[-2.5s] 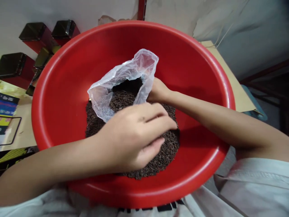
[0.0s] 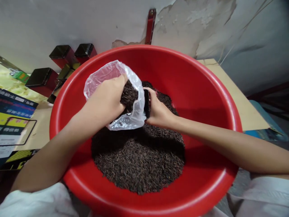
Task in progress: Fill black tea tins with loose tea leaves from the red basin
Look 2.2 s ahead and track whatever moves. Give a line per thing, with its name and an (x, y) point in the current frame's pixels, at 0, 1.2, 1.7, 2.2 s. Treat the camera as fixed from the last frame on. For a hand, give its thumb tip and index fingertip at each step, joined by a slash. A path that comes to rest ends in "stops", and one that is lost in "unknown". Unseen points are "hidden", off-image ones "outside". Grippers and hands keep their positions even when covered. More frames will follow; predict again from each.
black and red tea tin with clear plastic liner: (133, 105) hidden hidden (147, 101)
right hand: (139, 119)/(140, 88) (161, 104)/(152, 68) (165, 85)/(170, 67) (142, 123)/(140, 125)

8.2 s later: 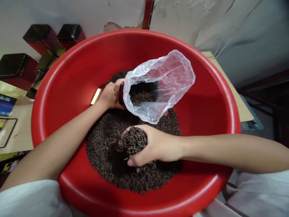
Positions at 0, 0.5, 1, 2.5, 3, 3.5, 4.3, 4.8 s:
black and red tea tin with clear plastic liner: hidden hidden (143, 92) hidden hidden (141, 99) (144, 91) (144, 93)
right hand: (132, 176)/(123, 150) (143, 101)/(146, 84) (125, 161)/(122, 149) (124, 156)/(118, 139) (142, 171)/(135, 152) (142, 87)/(137, 94) (130, 125)/(135, 106) (124, 154)/(126, 125)

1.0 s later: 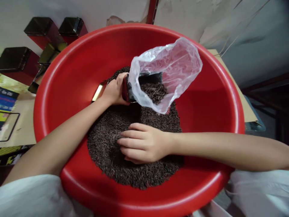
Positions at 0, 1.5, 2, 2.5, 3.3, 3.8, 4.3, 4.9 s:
black and red tea tin with clear plastic liner: (144, 89) hidden hidden (142, 96) (146, 88) stops
right hand: (126, 157)/(123, 145) (125, 153)/(119, 135) (145, 167)/(138, 148) (145, 83)/(139, 90) (131, 123)/(136, 103) (125, 150)/(127, 122) (123, 144)/(122, 136) (152, 148)/(142, 127)

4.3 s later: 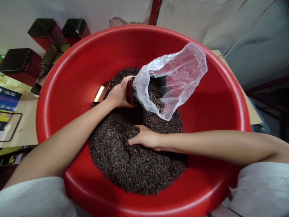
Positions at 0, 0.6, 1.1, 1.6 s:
right hand: (125, 146)/(124, 137) (159, 156)/(147, 131) (165, 67)/(154, 71) (166, 78)/(164, 62)

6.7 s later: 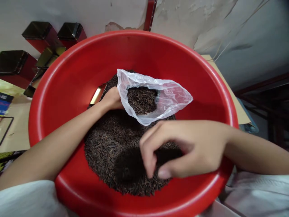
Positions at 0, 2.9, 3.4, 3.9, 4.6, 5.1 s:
left hand: (128, 103)/(126, 96) (135, 97)/(133, 90) (133, 96)/(134, 85) (129, 101)/(129, 92) (130, 104)/(129, 95) unknown
right hand: (147, 165)/(144, 166) (145, 97)/(147, 99) (166, 105)/(165, 107) (154, 118)/(152, 114) (144, 108)/(146, 105) (153, 112)/(156, 107)

